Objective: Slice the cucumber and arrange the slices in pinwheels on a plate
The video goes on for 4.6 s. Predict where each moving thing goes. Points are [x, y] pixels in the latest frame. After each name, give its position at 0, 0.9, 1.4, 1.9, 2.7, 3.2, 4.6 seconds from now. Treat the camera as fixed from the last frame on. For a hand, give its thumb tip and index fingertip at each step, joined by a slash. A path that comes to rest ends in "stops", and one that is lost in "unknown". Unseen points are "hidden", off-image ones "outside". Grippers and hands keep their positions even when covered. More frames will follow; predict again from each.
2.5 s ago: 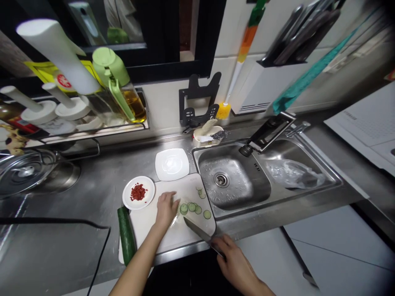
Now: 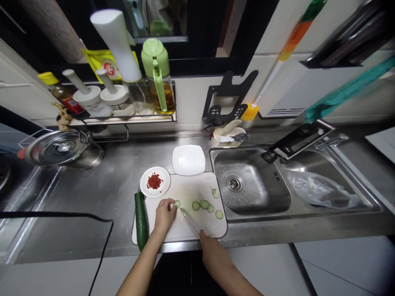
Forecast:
kitchen knife: [193, 224] [202, 228] [201, 230] [202, 229] [195, 217] [194, 218] [201, 227]
cucumber slice: [177, 203] [167, 200] [167, 200] [167, 200] [167, 200] [167, 200] hidden
cucumber slice: [196, 206] [196, 206] [197, 206] [197, 206] [183, 203] [183, 204] [167, 200]
left hand: [174, 205]/[175, 203] [187, 205]/[190, 203] [193, 208]/[194, 205] [192, 207]/[195, 206] [178, 204]/[180, 204] [178, 204]/[180, 204] [162, 201]/[163, 201]
right hand: [211, 247]/[201, 232] [222, 255]/[208, 240] [221, 253]/[208, 240] [222, 252]/[208, 240] [211, 238]/[201, 226] [211, 238]/[201, 227] [224, 254]/[211, 237]

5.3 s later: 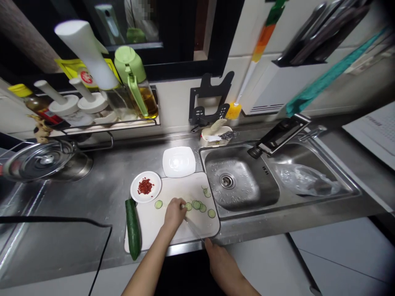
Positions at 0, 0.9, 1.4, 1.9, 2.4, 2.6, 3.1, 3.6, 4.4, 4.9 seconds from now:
kitchen knife: [197, 230] [198, 230] [194, 221] [191, 219] [190, 217] [190, 217] [196, 225] stops
cucumber slice: [188, 206] [188, 206] [179, 207] [178, 206] [179, 206] [179, 206] [169, 204] [159, 203] stops
left hand: [183, 208]/[185, 205] [182, 207]/[186, 207] [174, 207]/[176, 208] [172, 206]/[175, 209] [172, 206]/[175, 208] [173, 207]/[175, 209] [165, 205]/[167, 207] [155, 205]/[155, 206] [193, 207]/[197, 203] [186, 204]/[188, 205]
right hand: [219, 256]/[206, 242] [219, 254]/[206, 241] [212, 242]/[202, 228] [208, 237]/[198, 226] [206, 235]/[197, 226] [207, 237]/[197, 225] [217, 247]/[206, 233] stops

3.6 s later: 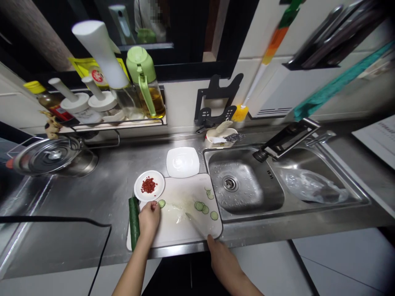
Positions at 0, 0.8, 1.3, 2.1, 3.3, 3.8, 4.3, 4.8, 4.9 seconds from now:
kitchen knife: [199, 228] [201, 229] [201, 228] [200, 228] [193, 222] [192, 222] [197, 229] stops
cucumber slice: [198, 206] [198, 205] [192, 204] [184, 207] [182, 209] [182, 209] [167, 203] [162, 203] [161, 203]
left hand: [158, 204]/[158, 205] [195, 208]/[200, 204] [189, 205]/[191, 206] [181, 209]/[182, 209] [176, 209]/[179, 210] [176, 208]/[178, 210] [165, 204]/[165, 205] [173, 204]/[173, 202] [187, 205]/[188, 202]
right hand: [220, 252]/[208, 236] [220, 252]/[209, 239] [221, 252]/[209, 238] [222, 253]/[210, 238] [209, 246]/[200, 234] [206, 247]/[198, 230] [217, 258]/[206, 237] stops

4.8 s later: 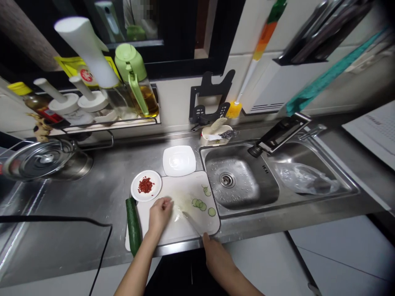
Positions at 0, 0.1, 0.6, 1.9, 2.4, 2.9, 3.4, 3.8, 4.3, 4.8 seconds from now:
kitchen knife: [195, 226] [196, 226] [200, 230] [191, 218] [190, 218] [191, 219] [194, 224] [194, 225] [197, 228] [197, 228]
cucumber slice: [195, 202] [195, 202] hidden [179, 205] [178, 205] [179, 205] [162, 201] stops
left hand: [171, 202]/[171, 201] [185, 202]/[186, 200] [201, 205]/[204, 204] [173, 205]/[176, 205] [173, 205]/[176, 205] [174, 205]/[176, 204] [159, 201]/[158, 202] [160, 201]/[160, 200] [197, 203]/[198, 201] [194, 202]/[196, 202]
right hand: [215, 252]/[205, 234] [214, 251]/[204, 235] [216, 250]/[205, 235] [207, 240]/[198, 228] [205, 238]/[196, 228] [206, 242]/[197, 226] [213, 249]/[202, 231] [213, 250]/[203, 233] [211, 248]/[203, 234] [212, 247]/[203, 233]

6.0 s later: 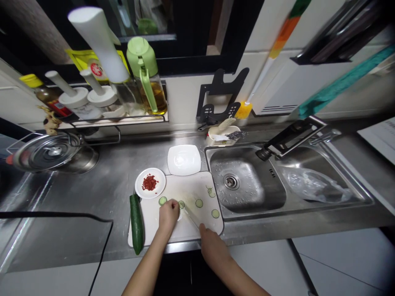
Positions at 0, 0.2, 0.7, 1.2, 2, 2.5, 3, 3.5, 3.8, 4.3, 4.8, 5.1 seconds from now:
kitchen knife: [194, 219] [194, 218] [192, 217] [197, 223] [198, 226] [199, 228] [198, 224] [197, 220] [196, 218] [195, 217] [197, 222] [198, 222]
cucumber slice: [181, 204] [181, 204] [181, 205] [174, 201] [163, 201] [163, 201] [163, 201] [163, 201] [163, 201] [163, 201] [163, 201] hidden
cucumber slice: [199, 203] [199, 203] [199, 203] [199, 203] [199, 203] [202, 204] [187, 202] [184, 205] [184, 204] [184, 204] [184, 204] [170, 200]
left hand: [176, 204]/[178, 208] [176, 204]/[178, 208] [176, 204]/[178, 208] [171, 202]/[172, 204] [190, 201]/[191, 199] [198, 203]/[198, 203] [184, 202]/[185, 202] [179, 205]/[180, 207] [178, 204]/[180, 208] [178, 204]/[180, 207] [179, 204]/[181, 208] [169, 201]/[169, 204]
right hand: [210, 239]/[201, 225] [209, 237]/[201, 224] [207, 237]/[198, 225] [215, 249]/[206, 232] [214, 250]/[204, 235] [214, 247]/[204, 236] [216, 250]/[206, 234] [216, 243]/[206, 229] [212, 238]/[202, 225] [211, 239]/[201, 224] [214, 246]/[205, 230] [217, 249]/[207, 231]

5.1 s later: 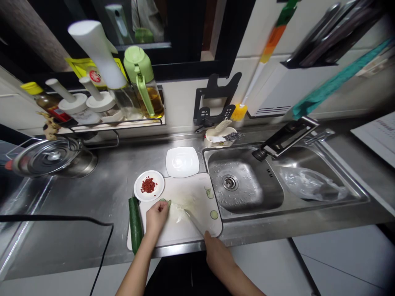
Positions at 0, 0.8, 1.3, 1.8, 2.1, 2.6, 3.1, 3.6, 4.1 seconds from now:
kitchen knife: [197, 224] [198, 228] [192, 218] [190, 217] [190, 217] [199, 225] [197, 221] [194, 218] [193, 217]
cucumber slice: [214, 215] [214, 215] [214, 215] [215, 216] [214, 214] [182, 205] stops
left hand: [168, 203]/[168, 206] [193, 204]/[195, 201] [214, 214]/[214, 213] [213, 215]/[214, 212] [212, 214]/[213, 213] [181, 204]/[181, 206] [176, 205]/[178, 202] stops
right hand: [216, 250]/[206, 232] [214, 249]/[205, 236] [213, 247]/[205, 241] [214, 247]/[206, 240] [214, 248]/[206, 239] [217, 251]/[208, 234] [214, 242]/[205, 228] [211, 237]/[201, 225] [210, 236]/[201, 226]

